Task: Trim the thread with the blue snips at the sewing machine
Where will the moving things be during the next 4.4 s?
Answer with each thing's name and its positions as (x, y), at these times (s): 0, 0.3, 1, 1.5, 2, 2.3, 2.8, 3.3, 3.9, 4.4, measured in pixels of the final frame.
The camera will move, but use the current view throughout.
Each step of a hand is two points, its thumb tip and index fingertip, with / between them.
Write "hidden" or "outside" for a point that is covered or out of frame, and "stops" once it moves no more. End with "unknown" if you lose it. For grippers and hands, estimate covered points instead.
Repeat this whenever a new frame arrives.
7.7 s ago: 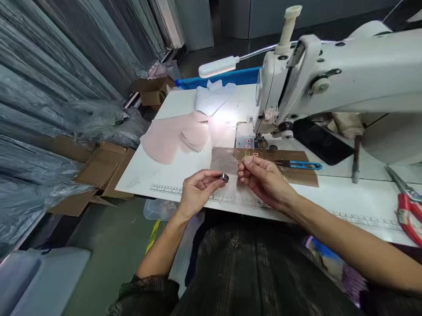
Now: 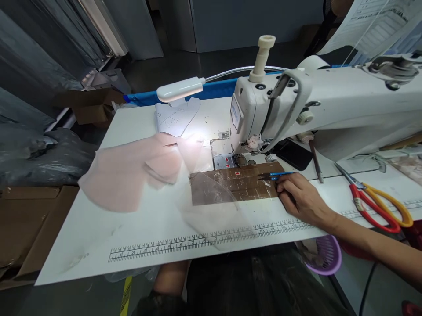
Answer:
blue thread snips: (278, 176) (278, 178) (278, 181) (259, 163) (252, 164) (248, 174) (285, 202) (303, 207) stops
small metal bobbin: hidden hidden (186, 217) (167, 217) (168, 219) (168, 219) (168, 219) (167, 226) (191, 229) (195, 230)
right hand: (282, 192)/(280, 194) (282, 192)/(281, 196) (284, 185)/(274, 172) (258, 166)/(252, 161) (257, 168)/(249, 167) (249, 176)/(240, 171) (292, 207)/(277, 198) (259, 207)/(244, 200) (211, 241)/(220, 231) (213, 220)/(218, 217)

